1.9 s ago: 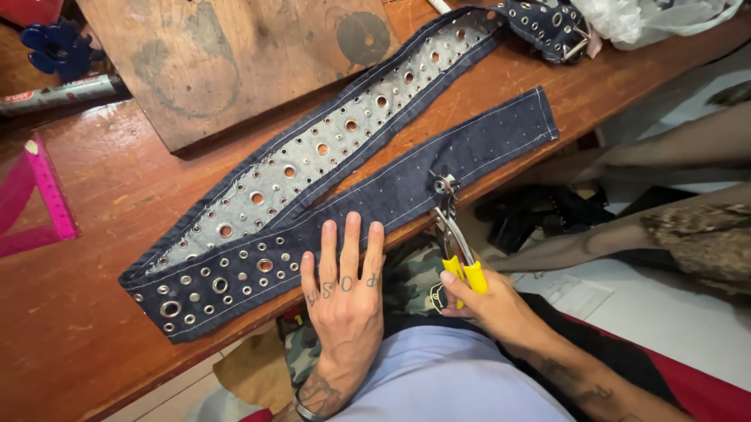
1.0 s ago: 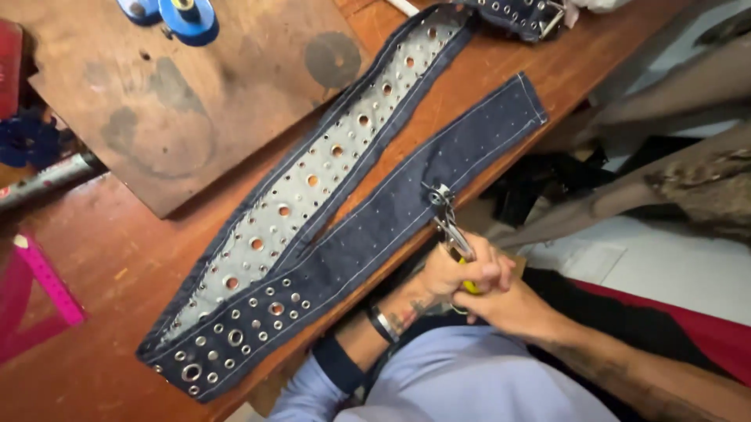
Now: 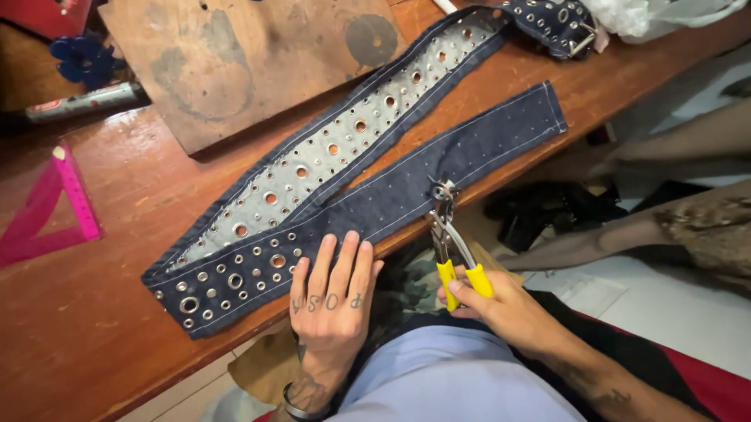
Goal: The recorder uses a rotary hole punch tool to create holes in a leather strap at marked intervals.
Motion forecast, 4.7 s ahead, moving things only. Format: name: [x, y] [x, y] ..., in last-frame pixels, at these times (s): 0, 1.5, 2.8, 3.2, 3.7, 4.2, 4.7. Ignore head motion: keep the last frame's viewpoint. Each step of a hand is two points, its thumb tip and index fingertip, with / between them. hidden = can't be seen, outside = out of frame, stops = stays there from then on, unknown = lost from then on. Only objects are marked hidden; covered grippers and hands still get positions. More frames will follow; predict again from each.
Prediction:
yellow-handled rotary hole punch: [451, 238] [452, 243] [474, 224] [461, 231] stops
dark denim belt with metal eyelets: [332, 217] [338, 218] [361, 201] stops
right hand: [453, 286]/[440, 287] [451, 288]/[453, 303] [472, 274]/[456, 268] [462, 277]/[447, 273] [462, 275]/[449, 280] [462, 272]/[451, 280] [456, 275]/[458, 293]

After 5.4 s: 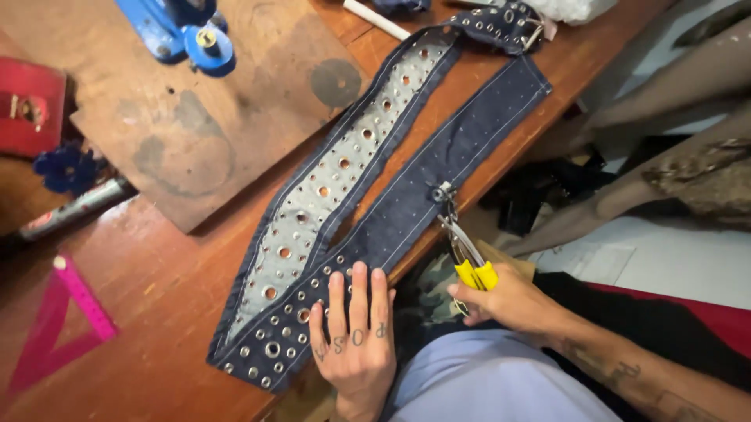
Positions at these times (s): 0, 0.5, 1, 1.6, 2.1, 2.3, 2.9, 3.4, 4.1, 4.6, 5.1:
yellow-handled rotary hole punch: [459, 239] [466, 245] [453, 257] [452, 258] [452, 258] [454, 259] [457, 255] [450, 268] [447, 269] [445, 273] [452, 273]
dark denim belt with metal eyelets: [361, 234] [364, 237] [368, 238] [368, 238] [366, 239] [368, 238] [371, 236] [372, 238] stops
right hand: [451, 287]/[460, 297] [465, 292]/[450, 291] [460, 304]/[451, 304] [459, 304]/[454, 309] [457, 303]/[466, 318] [453, 304]/[469, 319] [453, 306]/[457, 312] [459, 317]/[447, 308] [455, 315]/[455, 318] [436, 322]/[457, 335] [452, 325]/[441, 320]

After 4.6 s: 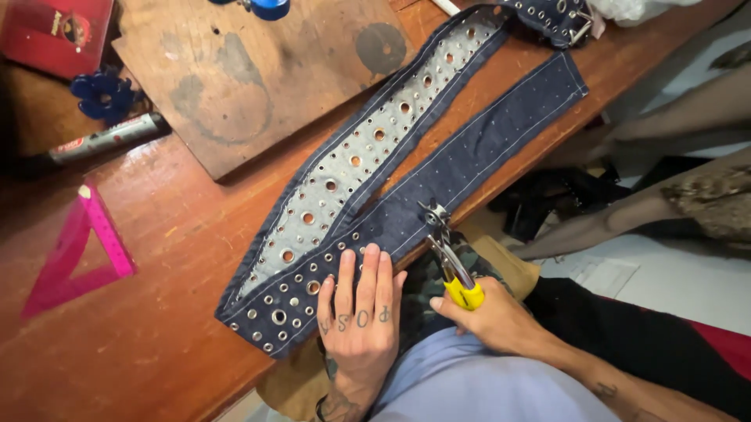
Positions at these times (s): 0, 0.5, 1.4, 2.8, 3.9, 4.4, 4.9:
yellow-handled rotary hole punch: [448, 256] [455, 257] [442, 267] [442, 271] [430, 283] [429, 277] [426, 264]
left hand: [398, 272]/[382, 252] [398, 269]/[383, 251] [384, 281]/[353, 263] [383, 279]/[350, 261] [384, 281]/[351, 262] [383, 285]/[354, 271] [367, 290]/[342, 272]
right hand: [434, 303]/[454, 318] [450, 308]/[439, 302] [445, 314]/[440, 314] [437, 326]/[430, 317] [428, 329]/[439, 348] [415, 330]/[435, 342] [440, 315]/[417, 305]

